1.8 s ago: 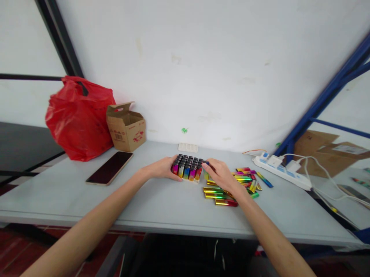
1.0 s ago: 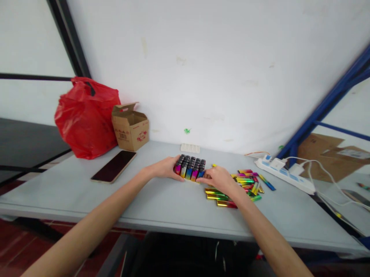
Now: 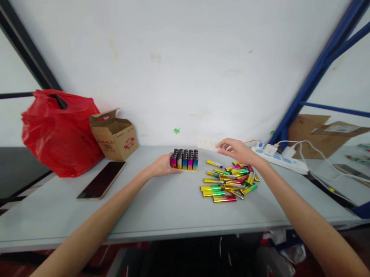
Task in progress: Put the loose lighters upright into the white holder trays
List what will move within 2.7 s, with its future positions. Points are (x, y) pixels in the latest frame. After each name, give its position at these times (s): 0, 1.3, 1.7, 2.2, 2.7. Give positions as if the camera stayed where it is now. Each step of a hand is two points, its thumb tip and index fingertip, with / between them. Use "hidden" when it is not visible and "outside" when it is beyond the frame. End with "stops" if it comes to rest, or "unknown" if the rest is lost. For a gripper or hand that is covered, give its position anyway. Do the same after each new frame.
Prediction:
white tray full of lighters: (184, 160) (190, 150) stops
white holder tray: (208, 145) (193, 167) stops
blue and gold lighter: (195, 163) (200, 153) stops
silver and gold lighter: (214, 164) (213, 143) (215, 143) (213, 147) (209, 152)
left hand: (183, 172)/(180, 158) (183, 178)/(182, 164) stops
right hand: (217, 151)/(217, 150) (212, 142)/(211, 140) (213, 140)/(211, 145) (210, 139)/(214, 153) (205, 145)/(208, 157)

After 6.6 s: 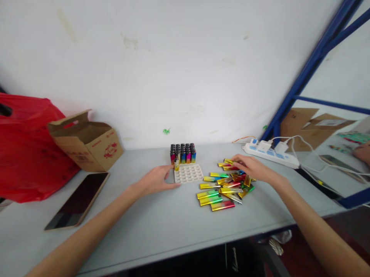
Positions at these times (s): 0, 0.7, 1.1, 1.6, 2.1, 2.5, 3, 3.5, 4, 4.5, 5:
white holder tray: (188, 174) (187, 173) (187, 176) (187, 176) (184, 179) (185, 179) (184, 179) (183, 180) (188, 175) stops
green and gold lighter: hidden (188, 155) (187, 163) (187, 162) (178, 172) (176, 172) (176, 172) (176, 170) (171, 172) stops
green and gold lighter: hidden hidden hidden hidden hidden hidden hidden hidden (210, 201) (210, 201) (212, 190)
right hand: (233, 164)/(230, 165) (190, 147)/(188, 151) (188, 149)/(192, 165) (187, 150)/(187, 164) (176, 167)/(182, 171) (175, 168)/(180, 172) (176, 168)/(182, 171) (175, 174)/(180, 169) (202, 166)/(200, 166) (215, 205)/(213, 199) (213, 195)/(210, 189)

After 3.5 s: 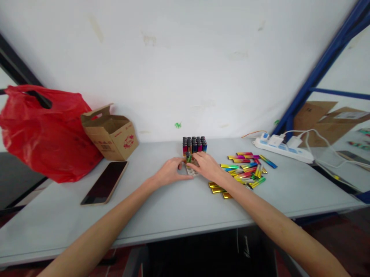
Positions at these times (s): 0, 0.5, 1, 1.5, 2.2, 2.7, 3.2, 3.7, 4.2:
white holder tray: (194, 170) (200, 166) (200, 166) (200, 165) (197, 164) (196, 165) (195, 166) (195, 167) (192, 167)
green and gold lighter: hidden (222, 188) (222, 188) (224, 180) (219, 157) (199, 151) (203, 155) (193, 163) (188, 161)
right hand: (188, 165)/(191, 161) (213, 156)/(212, 157) (226, 193)/(224, 188) (224, 185)/(221, 179) (216, 158)/(215, 157) (196, 145)/(196, 154) (199, 146)/(203, 160) (189, 157)/(194, 161) (185, 164)/(190, 165)

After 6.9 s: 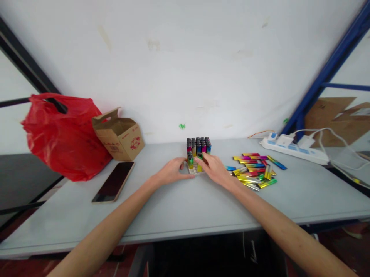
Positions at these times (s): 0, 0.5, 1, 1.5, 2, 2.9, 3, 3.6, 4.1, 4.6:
green and gold lighter: (199, 164) (192, 165) (192, 164) (192, 164) (192, 164) (192, 164) (192, 164) (192, 164) (192, 164) hidden
magenta and gold lighter: hidden hidden hidden (241, 156) (215, 152) (211, 158) (211, 158) (201, 161) (195, 167) (192, 168)
right hand: (195, 159)/(200, 164) (191, 165)/(194, 164) (206, 157)/(206, 157) (236, 158)/(233, 158) (207, 155)/(210, 154) (206, 149)/(213, 162) (207, 151)/(213, 163) (197, 159)/(202, 163) (192, 165)/(196, 166) (203, 156)/(207, 160)

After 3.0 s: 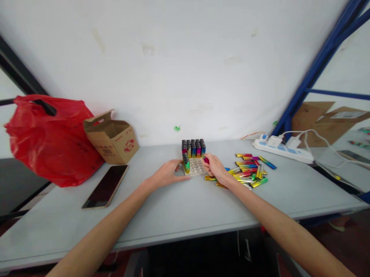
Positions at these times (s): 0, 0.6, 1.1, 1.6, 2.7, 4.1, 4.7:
magenta and gold lighter: (206, 160) (197, 163) (190, 168) (187, 170) stops
red and gold lighter: (243, 155) (243, 155) (243, 155) (243, 155) (220, 140) (196, 162) (193, 161)
right hand: (202, 153)/(208, 164) (192, 161)/(197, 165) (188, 167)/(191, 168) (198, 158)/(202, 162) (223, 141)/(222, 142) (192, 158)/(200, 165) (202, 160)/(201, 159)

